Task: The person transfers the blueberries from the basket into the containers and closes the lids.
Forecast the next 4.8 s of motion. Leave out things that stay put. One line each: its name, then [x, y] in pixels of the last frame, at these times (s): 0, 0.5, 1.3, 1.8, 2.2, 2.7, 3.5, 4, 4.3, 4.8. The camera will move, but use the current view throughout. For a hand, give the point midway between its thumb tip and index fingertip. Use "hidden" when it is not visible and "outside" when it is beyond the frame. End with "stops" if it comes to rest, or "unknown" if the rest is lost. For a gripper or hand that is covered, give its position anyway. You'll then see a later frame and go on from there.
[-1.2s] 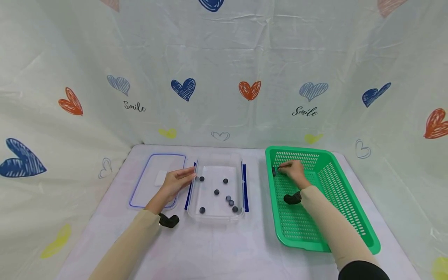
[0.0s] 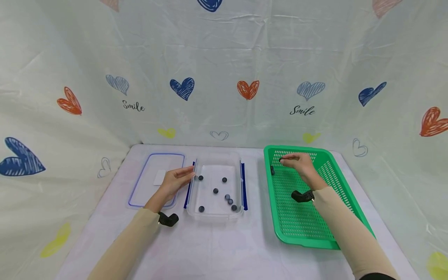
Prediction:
dark blueberry: [281, 160] [276, 156] [256, 158] [240, 164] [229, 170] [225, 175] [235, 187] stops
right hand: [281, 160] [278, 156] [256, 160] [239, 166] [228, 173] [224, 177] [227, 175] [239, 167] [248, 162] [261, 156]

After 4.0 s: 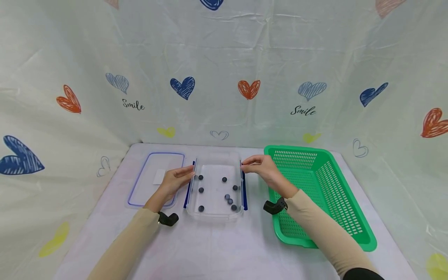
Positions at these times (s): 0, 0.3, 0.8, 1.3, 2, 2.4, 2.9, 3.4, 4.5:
right hand: [240, 167] [249, 162] [262, 156] [271, 155] [275, 162] [275, 165] [274, 170] [272, 172] [271, 173]

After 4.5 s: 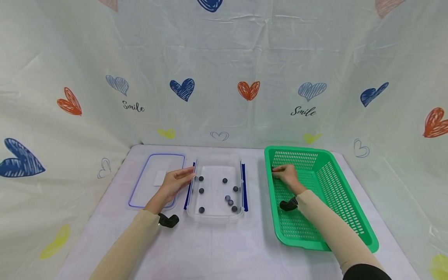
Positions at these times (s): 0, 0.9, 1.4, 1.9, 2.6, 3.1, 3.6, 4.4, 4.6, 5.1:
dark blueberry: [274, 173] [273, 171] [276, 169] [280, 165] [282, 164] [275, 164] [263, 165] [239, 168] [235, 169] [229, 173]
right hand: [272, 173] [272, 172] [276, 169] [280, 164] [282, 163] [277, 163] [264, 165] [239, 169] [236, 170] [229, 173]

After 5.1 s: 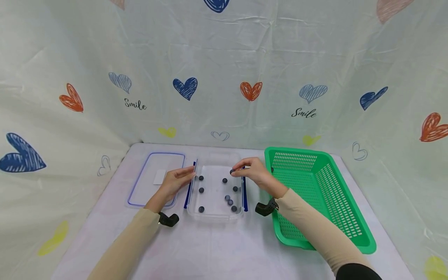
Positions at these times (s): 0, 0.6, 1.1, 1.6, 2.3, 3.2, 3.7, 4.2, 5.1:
dark blueberry: [232, 172] [217, 192] stops
right hand: [230, 173] [228, 174] [234, 169] [249, 163] [266, 158] [275, 162] [275, 166] [273, 167] [271, 169]

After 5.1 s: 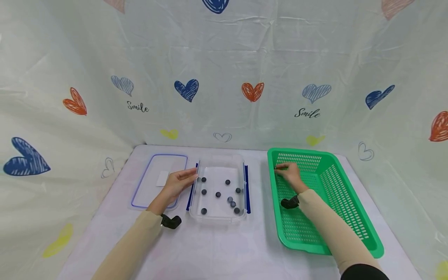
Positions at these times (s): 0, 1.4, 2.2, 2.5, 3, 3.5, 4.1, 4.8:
dark blueberry: [276, 170] [276, 169] [282, 163] [282, 160] [273, 156] [258, 158] [241, 166] [234, 173]
right hand: [274, 170] [275, 170] [282, 162] [284, 159] [274, 157] [258, 158] [240, 167] [232, 174]

